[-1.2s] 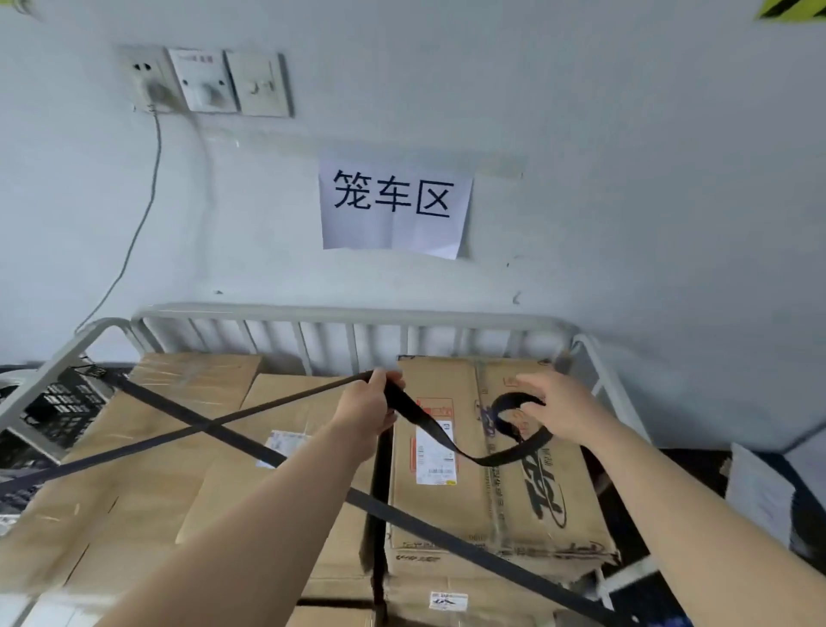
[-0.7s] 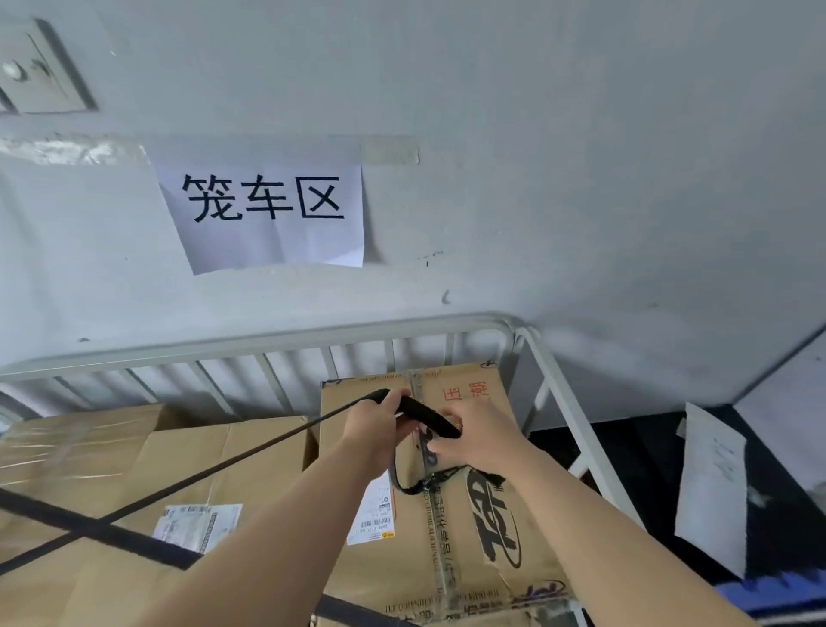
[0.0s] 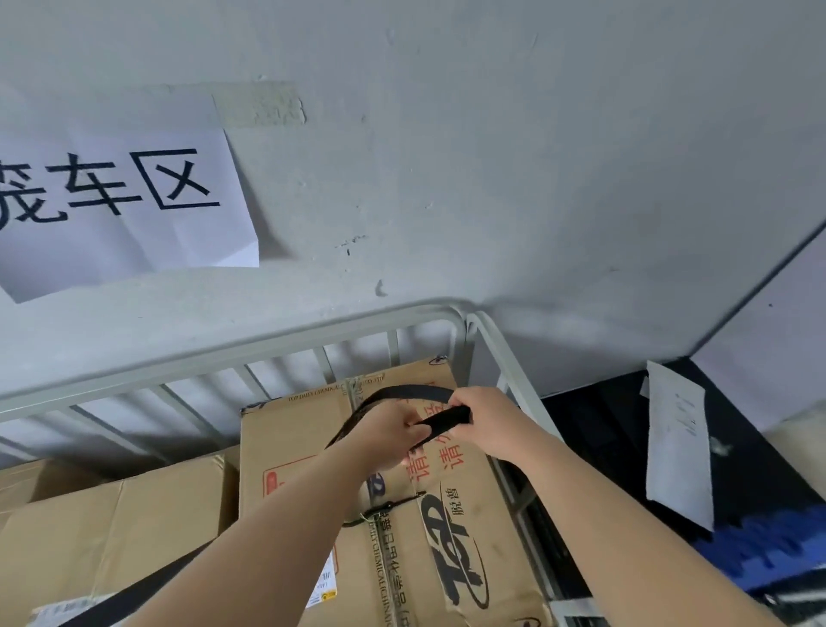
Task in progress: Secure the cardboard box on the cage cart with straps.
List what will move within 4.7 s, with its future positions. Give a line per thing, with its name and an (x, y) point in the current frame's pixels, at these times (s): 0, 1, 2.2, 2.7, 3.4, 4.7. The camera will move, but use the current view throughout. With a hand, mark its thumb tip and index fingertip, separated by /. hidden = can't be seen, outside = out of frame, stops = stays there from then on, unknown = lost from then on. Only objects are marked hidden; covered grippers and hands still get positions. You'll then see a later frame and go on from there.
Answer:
black elastic strap with hooks: (403, 392) (432, 364) (491, 377) (453, 399) (432, 410) (395, 462)
left hand: (427, 426)/(425, 442) (472, 373)/(499, 365) (482, 380)/(481, 376) (528, 438)/(526, 422) (453, 474)/(445, 506) (342, 499)/(334, 539)
right hand: (450, 426)/(443, 416) (512, 376)/(499, 339) (529, 387)/(546, 411) (530, 388)/(523, 412) (520, 421)/(531, 412) (478, 502)/(474, 479)

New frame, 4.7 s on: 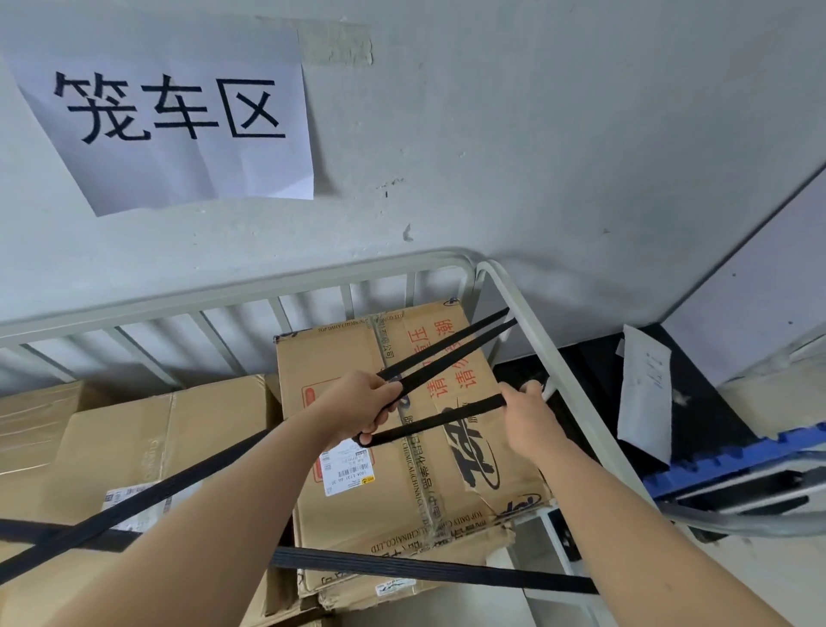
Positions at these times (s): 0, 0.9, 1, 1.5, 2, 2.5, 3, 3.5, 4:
black elastic strap with hooks: (436, 366) (431, 373) (420, 379) (222, 532) outside outside (64, 416) (129, 392) (159, 371)
left hand: (403, 384)/(399, 412) (398, 394)/(382, 427) (382, 402)/(364, 437) (140, 575)/(134, 616) outside outside outside outside (10, 390)/(16, 377)
right hand: (500, 403)/(495, 388) (486, 394)/(480, 384) (473, 404)/(465, 395) (240, 617)/(240, 586) outside outside outside (55, 383)/(31, 390) (62, 367)/(49, 365)

